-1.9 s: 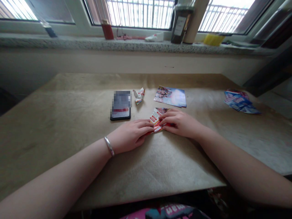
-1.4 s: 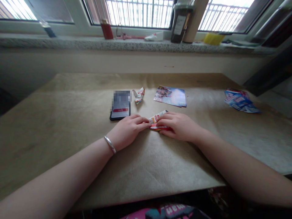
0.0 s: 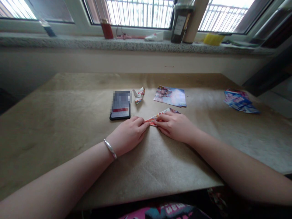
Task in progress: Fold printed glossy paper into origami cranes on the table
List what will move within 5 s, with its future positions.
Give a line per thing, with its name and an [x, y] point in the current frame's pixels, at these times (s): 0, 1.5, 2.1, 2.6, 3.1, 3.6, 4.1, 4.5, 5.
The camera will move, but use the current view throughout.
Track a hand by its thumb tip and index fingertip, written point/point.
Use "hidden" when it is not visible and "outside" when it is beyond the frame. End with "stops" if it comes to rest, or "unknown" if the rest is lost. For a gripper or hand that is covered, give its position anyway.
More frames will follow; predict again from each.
left hand: [146, 131]/[150, 126] [143, 128]/[145, 125] [146, 132]/[151, 128] [148, 132]/[153, 129] [148, 134]/[156, 128] [148, 135]/[155, 127] [149, 136]/[155, 128] [148, 134]/[153, 129] [147, 134]/[153, 131]
right hand: [158, 127]/[154, 124] [159, 127]/[156, 124] [159, 127]/[157, 126] [158, 128]/[155, 126] [158, 127]/[155, 126] [158, 127]/[157, 129] [164, 127]/[163, 129] [164, 126]/[162, 128] [166, 124]/[165, 126]

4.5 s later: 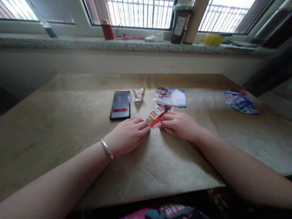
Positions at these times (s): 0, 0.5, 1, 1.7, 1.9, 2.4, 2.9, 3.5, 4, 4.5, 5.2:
creased glossy paper, blue with orange-red back: [159, 116] [159, 116] [159, 116] [160, 117] [159, 117] [160, 117] [159, 115] [159, 115] [159, 115] [158, 116] [152, 119]
left hand: [147, 134]/[152, 130] [146, 134]/[152, 131] [146, 134]/[152, 131] [144, 134]/[152, 131] [144, 134]/[152, 131] [145, 135]/[153, 131] [148, 135]/[156, 127] [149, 132]/[153, 127] [146, 131]/[142, 133] [143, 132]/[140, 135] [145, 132]/[148, 125]
right hand: [163, 127]/[162, 129] [166, 125]/[165, 127] [171, 123]/[168, 126] [178, 122]/[176, 126] [179, 122]/[176, 126] [180, 122]/[179, 124] [163, 126]/[156, 127] [158, 127]/[157, 128] [160, 128]/[156, 129] [160, 128]/[156, 128] [160, 128]/[153, 133]

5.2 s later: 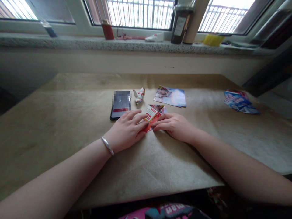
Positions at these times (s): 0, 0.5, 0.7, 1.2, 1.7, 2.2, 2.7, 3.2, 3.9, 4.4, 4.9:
left hand: [146, 131]/[149, 124] [147, 135]/[150, 128] [147, 137]/[150, 127] [147, 141]/[151, 128] [147, 142]/[151, 128] [148, 141]/[156, 125] [149, 134]/[155, 127] [144, 127]/[146, 126] [140, 126]/[145, 122] [142, 128]/[148, 121] [142, 129]/[148, 122]
right hand: [161, 127]/[153, 132] [162, 121]/[159, 121] [160, 122]/[157, 116] [162, 120]/[159, 110] [167, 118]/[164, 116] [167, 125]/[159, 121] [167, 126]/[159, 122] [167, 126]/[159, 122] [166, 127]/[159, 124] [168, 133]/[156, 127] [167, 128]/[163, 130]

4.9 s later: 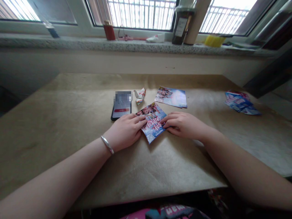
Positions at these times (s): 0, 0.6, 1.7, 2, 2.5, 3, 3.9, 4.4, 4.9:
creased glossy paper, blue with orange-red back: [152, 122] [156, 116] [154, 114] [154, 114] [154, 114] [153, 114] [155, 114] [152, 114] [152, 118]
left hand: [143, 129]/[148, 122] [141, 128]/[148, 114] [149, 137]/[153, 122] [149, 136]/[152, 121] [143, 129]/[139, 127] [139, 125]/[131, 127] [141, 126]/[144, 114] [146, 126]/[148, 116] [146, 132]/[147, 131]
right hand: [168, 129]/[164, 130] [173, 123]/[174, 124] [165, 122]/[157, 122] [165, 125]/[160, 125] [171, 123]/[171, 125] [170, 123]/[172, 123] [168, 120]/[162, 110] [168, 122]/[167, 123] [168, 127]/[165, 129]

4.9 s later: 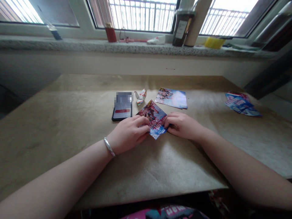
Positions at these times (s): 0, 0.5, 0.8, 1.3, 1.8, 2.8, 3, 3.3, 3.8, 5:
left hand: [147, 132]/[148, 132] [147, 135]/[148, 134] [147, 136]/[147, 135] [149, 138]/[147, 135] [154, 139]/[146, 138] [144, 125]/[141, 127] [145, 124]/[143, 125] [148, 130]/[144, 131] [147, 130]/[146, 129] [145, 130]/[144, 129]
right hand: [169, 128]/[165, 130] [167, 131]/[165, 132] [166, 131]/[165, 132] [164, 131]/[163, 133] [163, 132]/[163, 132] [163, 129]/[158, 129] [163, 129]/[159, 129] [163, 127]/[159, 128] stops

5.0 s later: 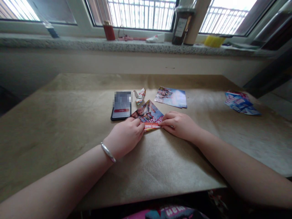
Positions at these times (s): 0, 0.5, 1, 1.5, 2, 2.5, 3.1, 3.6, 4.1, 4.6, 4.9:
left hand: [144, 130]/[143, 129] [145, 132]/[144, 129] [145, 131]/[145, 129] [147, 133]/[147, 127] [147, 135]/[149, 125] [150, 136]/[151, 125] [153, 139]/[153, 125] [154, 142]/[156, 127] [154, 142]/[157, 128] [152, 144]/[157, 129] [152, 143]/[156, 130]
right hand: [162, 126]/[160, 127] [164, 125]/[164, 127] [166, 125]/[166, 128] [168, 125]/[166, 127] [168, 124]/[164, 126] [167, 124]/[165, 126] [168, 124]/[166, 127] [168, 124]/[166, 127] [163, 128]/[160, 130] stops

